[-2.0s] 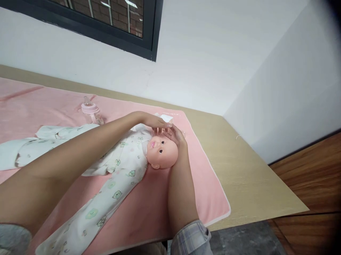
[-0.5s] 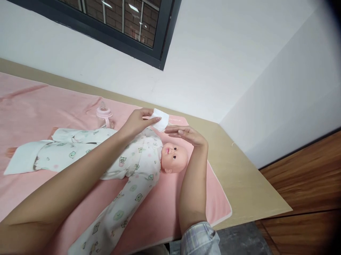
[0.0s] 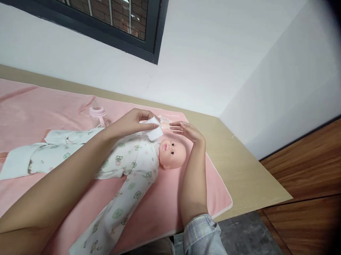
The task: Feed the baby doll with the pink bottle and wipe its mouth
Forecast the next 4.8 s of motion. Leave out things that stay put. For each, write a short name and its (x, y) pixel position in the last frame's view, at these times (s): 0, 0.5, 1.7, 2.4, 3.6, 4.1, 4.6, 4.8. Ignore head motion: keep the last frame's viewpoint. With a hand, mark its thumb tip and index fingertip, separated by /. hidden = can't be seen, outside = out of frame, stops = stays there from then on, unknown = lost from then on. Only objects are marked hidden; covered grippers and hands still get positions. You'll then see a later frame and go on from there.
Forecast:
white folded tissue: (153, 129) (154, 142) (156, 147) (161, 143) (163, 144) (160, 143) (159, 150) (157, 148)
left hand: (158, 126)/(154, 128) (162, 142)/(159, 141) (160, 144)/(161, 146) (161, 140)/(164, 142) (163, 140)/(167, 144) (163, 141)/(165, 142) (162, 148)/(164, 149) (161, 147)/(163, 148)
right hand: (180, 122)/(173, 124) (173, 131)/(169, 132) stops

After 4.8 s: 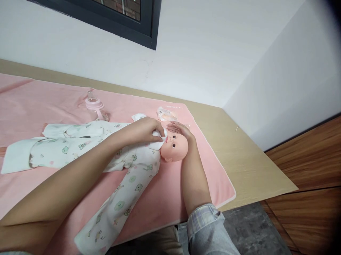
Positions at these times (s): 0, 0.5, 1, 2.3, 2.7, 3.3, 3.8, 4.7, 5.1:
white folded tissue: (158, 141) (158, 139) (163, 135) (165, 135) (155, 121) (149, 116) (147, 110) (173, 115) (174, 115)
left hand: (162, 139)/(163, 141) (160, 136)/(162, 137) (162, 133)/(165, 134) (161, 132)/(167, 136) (157, 122)/(160, 123) (152, 112)/(150, 113) (148, 100)/(148, 107) (101, 68)/(112, 83) (88, 89)/(80, 80)
right hand: (174, 124)/(171, 123) (174, 124)/(171, 123) (174, 124)/(171, 123) (174, 124)/(171, 122) (178, 118)/(174, 118) (163, 120)/(157, 120) (157, 122)/(147, 113) (176, 120)/(178, 111) (181, 119)/(180, 114)

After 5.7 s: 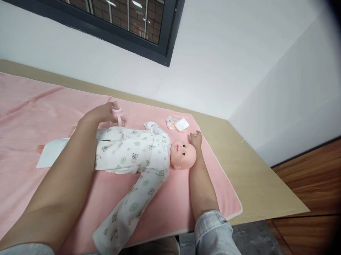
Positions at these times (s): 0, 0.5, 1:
pink baby bottle: (117, 114) (118, 107) (156, 111)
clear bottle cap: (193, 135) (194, 136) (202, 110)
left hand: (120, 121)/(116, 109) (126, 111)/(117, 97) (155, 118)/(158, 103)
right hand: (192, 134)/(196, 131) (191, 137)/(199, 131) (198, 112)/(203, 105)

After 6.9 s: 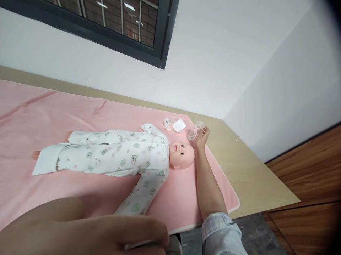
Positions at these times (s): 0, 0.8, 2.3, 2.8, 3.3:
pink baby bottle: (196, 131) (198, 125) (131, 111) (120, 119) (117, 119)
clear bottle cap: (200, 125) (204, 119) (201, 120) (190, 137) (189, 137)
right hand: (201, 130)/(205, 128) (197, 123)/(207, 120) (196, 122)/(200, 121) (188, 140)/(193, 135) (187, 139)/(195, 134)

